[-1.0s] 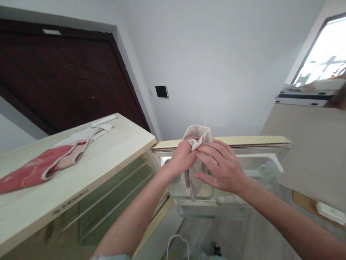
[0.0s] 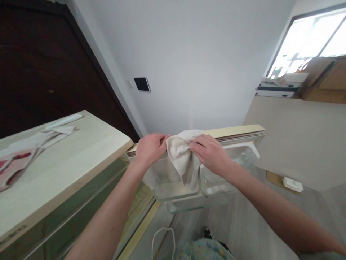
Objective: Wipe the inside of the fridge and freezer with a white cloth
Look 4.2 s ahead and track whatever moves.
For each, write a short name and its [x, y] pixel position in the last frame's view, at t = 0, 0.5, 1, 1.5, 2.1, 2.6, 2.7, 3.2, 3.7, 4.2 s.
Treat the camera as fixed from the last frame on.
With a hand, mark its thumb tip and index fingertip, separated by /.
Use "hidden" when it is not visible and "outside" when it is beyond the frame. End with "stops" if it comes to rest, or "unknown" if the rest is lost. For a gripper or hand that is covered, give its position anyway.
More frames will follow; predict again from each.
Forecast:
white cloth: [183, 155] [244, 145] hidden hidden [217, 147] [199, 148] [200, 148] [177, 156] [168, 173] [170, 174]
upper fridge door with clear shelves: [199, 172] [198, 167] [199, 165] [200, 165] [196, 165] [191, 165] [192, 165] [198, 167] [196, 166] [195, 169]
right hand: [193, 149]/[193, 150] [248, 134]/[246, 135] unknown

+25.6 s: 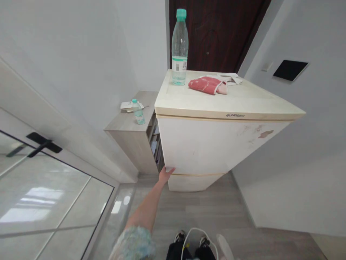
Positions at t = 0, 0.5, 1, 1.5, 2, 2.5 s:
white cloth: hidden hidden [197, 189] [190, 183] [188, 185] [188, 189]
left hand: [173, 168]/[169, 167] [174, 173]/[168, 168] [172, 173]/[166, 169] [169, 170]/[163, 171] unknown

